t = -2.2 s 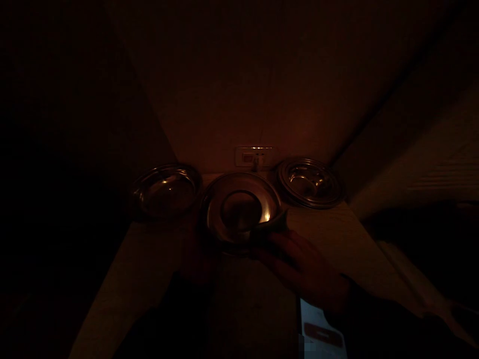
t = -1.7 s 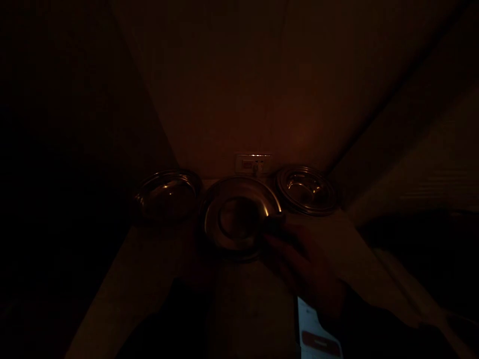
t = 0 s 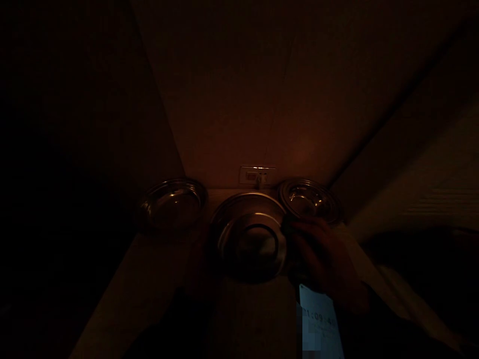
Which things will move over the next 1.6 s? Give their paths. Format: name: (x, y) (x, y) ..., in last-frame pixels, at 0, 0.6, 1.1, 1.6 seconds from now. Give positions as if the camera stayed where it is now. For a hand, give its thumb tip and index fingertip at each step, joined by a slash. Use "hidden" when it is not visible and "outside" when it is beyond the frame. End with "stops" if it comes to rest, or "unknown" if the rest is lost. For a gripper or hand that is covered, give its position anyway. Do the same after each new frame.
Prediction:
round steel bowl: (249, 237) (249, 239) (254, 247) (251, 243)
dark green scouring pad: (292, 230) (289, 218) (289, 205) (278, 215)
left hand: (224, 238)/(223, 221) (223, 239)/(216, 222) (219, 224)/(230, 226) (223, 230)/(225, 221)
right hand: (293, 236)/(285, 223) (286, 223)/(275, 212) (282, 209)/(280, 188) (284, 223)/(271, 207)

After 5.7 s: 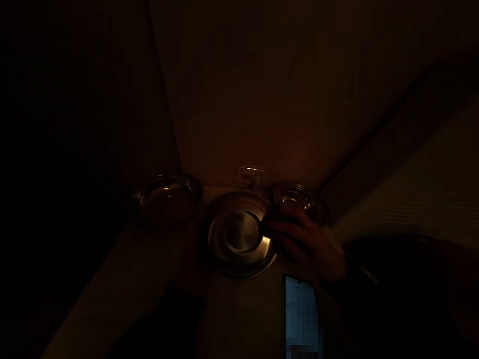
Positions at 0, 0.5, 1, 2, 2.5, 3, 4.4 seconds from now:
round steel bowl: hidden (240, 232) (237, 231) (234, 226) (232, 224) (239, 227) (266, 225)
dark green scouring pad: (272, 222) (261, 243) (265, 244) (247, 239) (235, 229) (237, 228) (306, 254)
right hand: (278, 234)/(265, 223) (273, 259)/(254, 250) (266, 264)/(253, 254) (238, 261)/(228, 254) (223, 255)/(213, 248) (228, 244)/(218, 232) (312, 274)/(298, 258)

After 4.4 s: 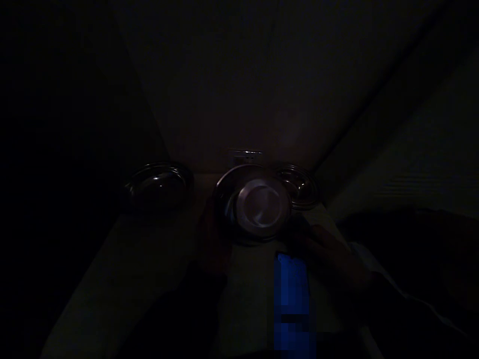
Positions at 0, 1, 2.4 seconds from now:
dark green scouring pad: (296, 231) (256, 215) (258, 209)
left hand: (231, 207)/(228, 190) (211, 197)/(230, 199) (211, 199)/(228, 202)
right hand: (302, 249)/(288, 235) (255, 236)/(246, 222) (260, 218)/(248, 206)

